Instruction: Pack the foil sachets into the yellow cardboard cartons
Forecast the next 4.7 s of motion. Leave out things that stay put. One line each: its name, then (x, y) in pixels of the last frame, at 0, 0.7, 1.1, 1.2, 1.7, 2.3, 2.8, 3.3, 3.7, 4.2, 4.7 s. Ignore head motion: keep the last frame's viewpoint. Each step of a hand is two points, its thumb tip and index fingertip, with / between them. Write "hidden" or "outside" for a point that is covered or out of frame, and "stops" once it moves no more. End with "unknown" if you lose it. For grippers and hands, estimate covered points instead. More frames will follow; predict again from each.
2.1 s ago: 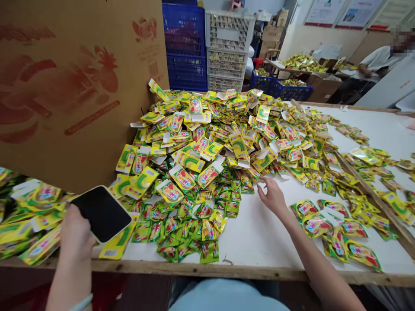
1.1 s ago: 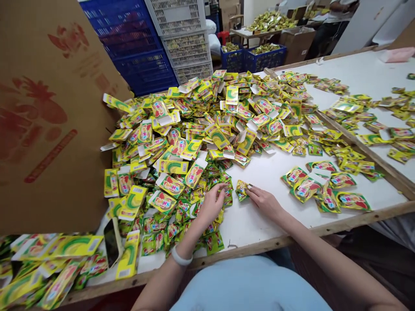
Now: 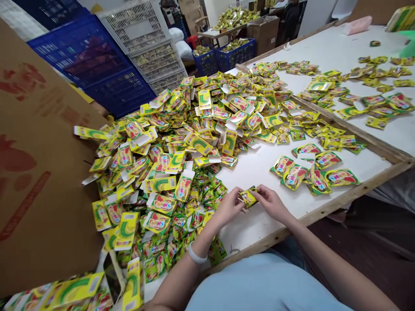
stack of foil sachets: (248, 198) (263, 194) (258, 193) (260, 193) (264, 192) (238, 219) hidden hidden hidden hidden hidden
yellow cardboard carton: hidden hidden hidden hidden (229, 194) (234, 225) (244, 229) (274, 182) stops
stack of foil sachets: hidden hidden hidden hidden hidden hidden hidden (214, 218) (222, 212) (222, 215) (241, 201)
left hand: (245, 203)/(246, 196) (234, 147)/(228, 140) (231, 140)/(224, 133) (227, 138)/(220, 133) (225, 179)/(230, 179) (253, 234)/(242, 225) (258, 248)/(253, 220) (216, 223)/(209, 219) (206, 214)/(210, 222) (221, 221)/(222, 227) (193, 191)/(187, 189)
right hand: (252, 193)/(256, 198) (260, 195)/(260, 195) (259, 195)/(256, 193) (258, 195)/(255, 193) (263, 194)/(260, 195) (243, 215)/(237, 218) (250, 231)/(245, 238) unknown

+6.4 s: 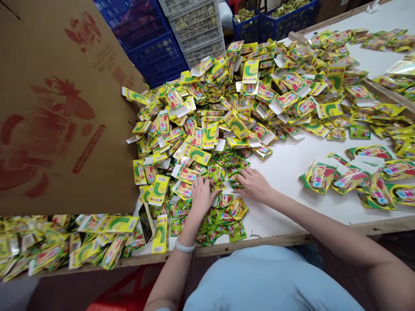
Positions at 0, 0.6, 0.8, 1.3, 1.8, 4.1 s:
stack of foil sachets: hidden (237, 187) (240, 195) (265, 181) (285, 176) hidden
yellow cardboard carton: (198, 155) (198, 155) (198, 155) hidden hidden (330, 168)
left hand: (217, 189)/(212, 186) (232, 193)/(236, 187) (242, 210)/(243, 188) unknown
right hand: (236, 186)/(238, 182) (251, 192)/(252, 196) (245, 192)/(246, 194) (260, 189)/(256, 188) (281, 180)/(279, 174) (282, 176)/(287, 173)

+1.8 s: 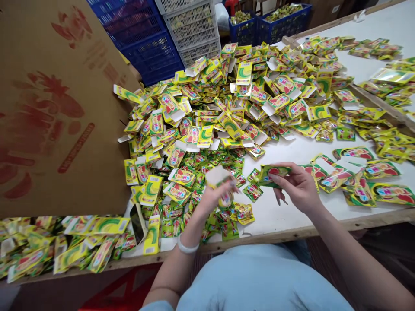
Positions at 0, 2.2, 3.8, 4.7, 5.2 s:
stack of foil sachets: hidden (230, 194) (285, 168) hidden hidden
yellow cardboard carton: hidden hidden (238, 177) (256, 220) (320, 181)
right hand: (269, 180)/(268, 174) (273, 176)/(278, 174) (284, 170)/(283, 168) (264, 221)/(260, 230) unknown

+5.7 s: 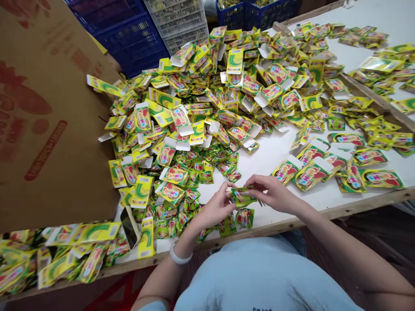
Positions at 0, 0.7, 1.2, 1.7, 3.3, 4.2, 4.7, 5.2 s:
stack of foil sachets: (242, 197) (268, 184) (261, 180) (294, 166) hidden hidden hidden hidden
yellow cardboard carton: hidden hidden (241, 140) (242, 180) hidden (300, 166) stops
stack of foil sachets: hidden hidden hidden hidden hidden (232, 187) (247, 198) (278, 196)
left hand: (241, 205)/(236, 191) (257, 165)/(253, 165) (241, 147)/(244, 132) (259, 171)/(252, 163) (210, 172)/(201, 165) (218, 180)/(215, 171) (242, 199)/(243, 184) unknown
right hand: (250, 193)/(248, 193) (266, 187)/(261, 181) (264, 179)/(262, 177) (292, 164)/(293, 165) (256, 174)/(255, 165) (236, 187)/(236, 190) (251, 201)/(243, 186) (277, 198)/(274, 197)

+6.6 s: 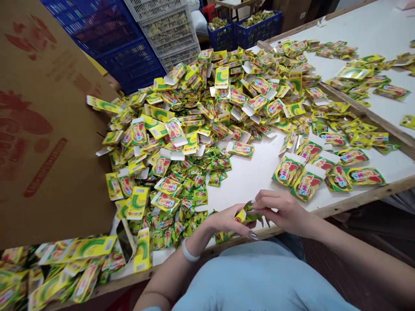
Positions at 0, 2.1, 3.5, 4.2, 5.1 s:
yellow cardboard carton: (244, 216) (309, 156) stops
stack of foil sachets: hidden (230, 191) (252, 198) (250, 191) (250, 205)
yellow cardboard carton: hidden (223, 159) (223, 159) (247, 180) (237, 218)
right hand: (257, 208)/(257, 218) (236, 170)/(234, 162) (252, 205)/(251, 196) (250, 192)/(243, 193) (251, 201)/(243, 204)

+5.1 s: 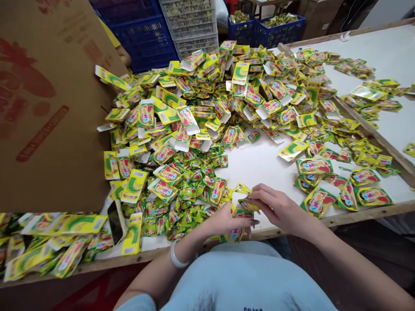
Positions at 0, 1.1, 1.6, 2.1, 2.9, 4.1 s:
yellow cardboard carton: (239, 216) (250, 226) (296, 188) stops
stack of foil sachets: hidden (242, 193) (242, 193) (230, 206) (255, 204) (248, 192)
yellow cardboard carton: (218, 190) (218, 190) (218, 190) (218, 190) (215, 187) (232, 205)
left hand: (259, 224)/(250, 222) (264, 251)/(263, 209) (218, 229)/(217, 221) (222, 201)/(224, 197) (228, 190)/(222, 184) (248, 227)/(240, 217)
right hand: (255, 200)/(246, 202) (255, 238)/(253, 248) (258, 200)/(246, 190) (249, 207)/(244, 210) (265, 209)/(255, 204) (254, 193)/(248, 190)

